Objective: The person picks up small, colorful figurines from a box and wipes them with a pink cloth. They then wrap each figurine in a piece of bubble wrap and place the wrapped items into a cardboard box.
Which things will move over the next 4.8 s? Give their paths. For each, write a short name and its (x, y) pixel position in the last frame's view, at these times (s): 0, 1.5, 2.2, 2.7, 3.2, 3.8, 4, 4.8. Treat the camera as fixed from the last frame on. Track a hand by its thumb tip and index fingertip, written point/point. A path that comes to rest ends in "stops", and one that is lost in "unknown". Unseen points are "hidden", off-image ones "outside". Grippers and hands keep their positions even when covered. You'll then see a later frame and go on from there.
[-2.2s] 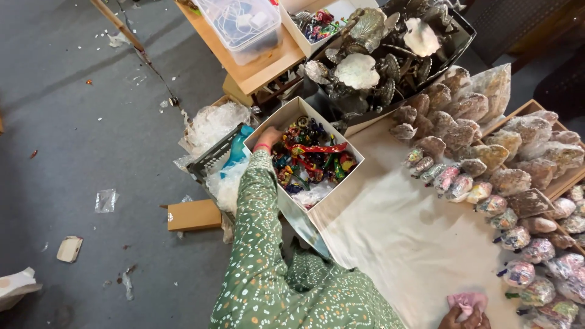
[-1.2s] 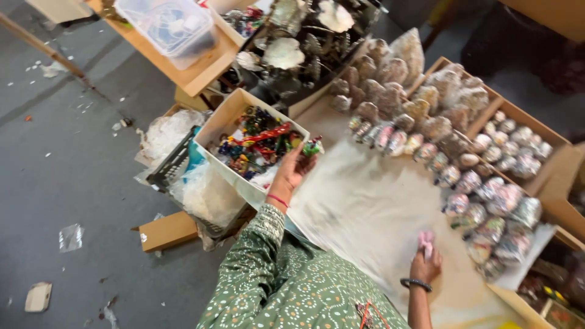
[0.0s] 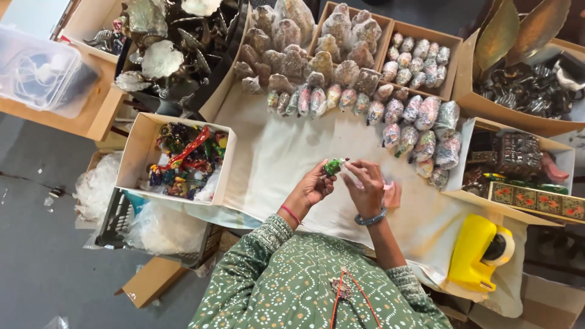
small green and red figurine: (334, 167) (350, 169) (347, 158) (343, 153) (354, 149) (342, 153) (346, 163) (338, 157)
pink cloth: (391, 194) (391, 194) (374, 181) (349, 163) (362, 165) (374, 167) (351, 159) (352, 176)
left hand: (325, 159)/(330, 168) (339, 165)/(343, 159) (345, 166)/(343, 151) (346, 161)/(345, 145) (350, 154)/(354, 139) (335, 145)/(345, 145) (345, 152)/(355, 160) (330, 144)/(341, 154)
right hand: (344, 175)/(350, 163) (348, 176)/(351, 164) (371, 188)/(379, 182) (347, 173)/(353, 158) (360, 157)/(362, 154) (377, 171)/(378, 168) (355, 159)/(359, 154) (346, 186)/(351, 178)

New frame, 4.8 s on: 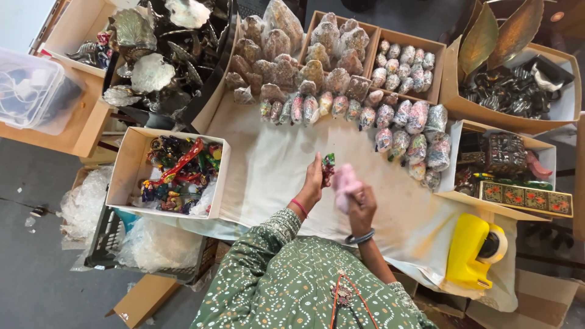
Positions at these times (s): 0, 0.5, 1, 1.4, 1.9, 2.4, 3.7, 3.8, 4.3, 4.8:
small green and red figurine: (328, 166) (343, 167) (353, 169) (343, 172) (331, 175) (336, 182) (353, 166) (349, 165) (344, 167) (331, 170)
pink cloth: (346, 186) (356, 174) (377, 171) (352, 180) (362, 178) (350, 177) (364, 179) (369, 178) (352, 180) (351, 185)
left hand: (319, 154)/(331, 163) (343, 174)/(342, 165) (346, 171)/(348, 164) (342, 168)/(347, 167) (324, 153)/(342, 158) (333, 161)/(352, 177) (346, 171)/(350, 163) (343, 170)/(347, 159) (341, 170)/(338, 164) (334, 173)/(331, 167)
right hand: (341, 196)/(344, 188) (356, 169)/(357, 171) (374, 174)/(376, 171) (344, 182)/(357, 179) (356, 184)/(360, 177) (344, 174)/(344, 169) (366, 170)/(364, 165) (368, 170)/(368, 165) (345, 178)/(354, 167) (348, 186)/(352, 179)

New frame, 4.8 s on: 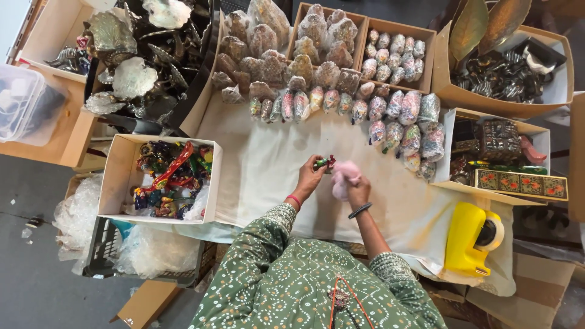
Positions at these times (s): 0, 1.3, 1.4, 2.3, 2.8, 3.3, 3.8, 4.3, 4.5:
small green and red figurine: (324, 163) (326, 166) (324, 168) (331, 174) (336, 171) (330, 166) (336, 163) (343, 155) (344, 153)
pink cloth: (345, 177) (336, 172) (334, 171) (334, 170) (335, 188) (345, 162) (342, 157) (353, 149) (356, 155)
left hand: (327, 166)/(324, 159) (328, 173)/(330, 170) (328, 173)/(330, 171) (328, 182)/(329, 169) (329, 170)/(329, 159) (325, 158)/(334, 163) (330, 156)/(339, 169) (335, 151)/(352, 157) (340, 156)/(343, 152)
right hand: (342, 178)/(346, 170) (341, 172)/(342, 165) (338, 167)/(339, 163) (342, 171)/(339, 163) (341, 181)/(343, 182) (349, 171)/(350, 167) (337, 163)/(349, 156) (336, 164)/(353, 151) (346, 163)/(356, 155)

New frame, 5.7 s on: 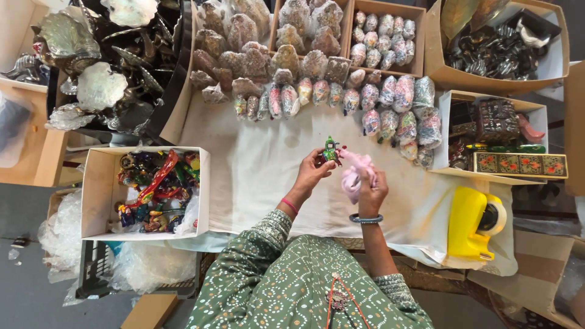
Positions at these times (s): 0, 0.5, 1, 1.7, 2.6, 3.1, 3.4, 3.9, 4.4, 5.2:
small green and red figurine: (331, 152) (337, 160) (339, 162) (333, 160) (331, 161) (343, 167) (329, 158) (319, 161) (320, 164) (310, 163)
pink cloth: (356, 174) (348, 176) (348, 170) (345, 165) (351, 170) (341, 189) (351, 183) (344, 173) (323, 161) (318, 160)
left hand: (333, 164)/(330, 152) (341, 170)/(338, 160) (341, 172)/(335, 159) (335, 161)/(338, 156) (338, 163)/(330, 163) (336, 172)/(334, 155) (329, 167)/(326, 155) (320, 168)/(316, 155) (316, 170)/(317, 158) (315, 171)/(312, 157)
right hand: (357, 172)/(360, 167) (350, 163)/(348, 162) (348, 169)/(348, 166) (346, 170)/(351, 162) (333, 176)/(347, 162) (346, 176)/(345, 167) (349, 173)/(355, 178) (343, 180)/(346, 169) (328, 170)/(328, 158) (321, 169)/(321, 158)

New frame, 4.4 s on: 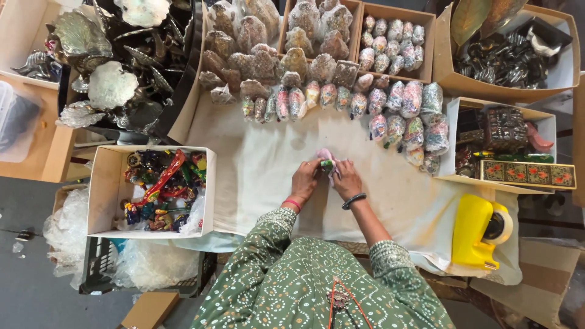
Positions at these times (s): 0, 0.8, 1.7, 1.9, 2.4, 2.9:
pink cloth: (328, 162) (324, 161) (334, 182) (338, 171) (342, 168) (354, 177)
right hand: (334, 171)/(333, 160) (327, 170)/(327, 159) (332, 192)/(328, 178) (339, 179)/(341, 164) (338, 176)/(336, 160) (353, 185)/(352, 173)

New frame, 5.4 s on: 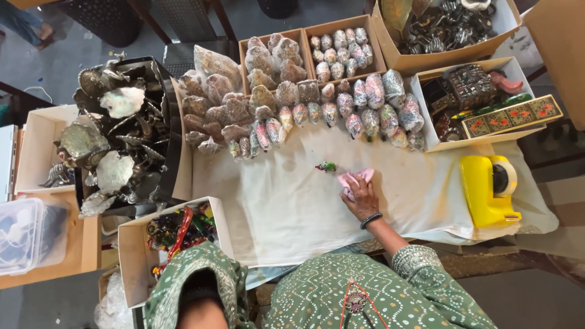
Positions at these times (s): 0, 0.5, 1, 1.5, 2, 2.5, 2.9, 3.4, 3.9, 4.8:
small green and red figurine: (326, 167) (326, 167) (321, 170) (323, 167) (325, 169) (340, 177) (340, 177) (325, 168) (327, 166) (320, 172)
pink cloth: (356, 180) (357, 181) (337, 172) (338, 165) (358, 196) (373, 169) (357, 172) (341, 176) (334, 175) (347, 173)
right hand: (342, 195)/(347, 179) (349, 199)/(348, 177) (337, 177)/(338, 164) (331, 172)/(336, 164) (356, 201)/(356, 186) (372, 173)/(375, 160) (355, 166)/(349, 161) (345, 186)/(342, 168) (335, 186)/(330, 169) (349, 174)/(349, 163)

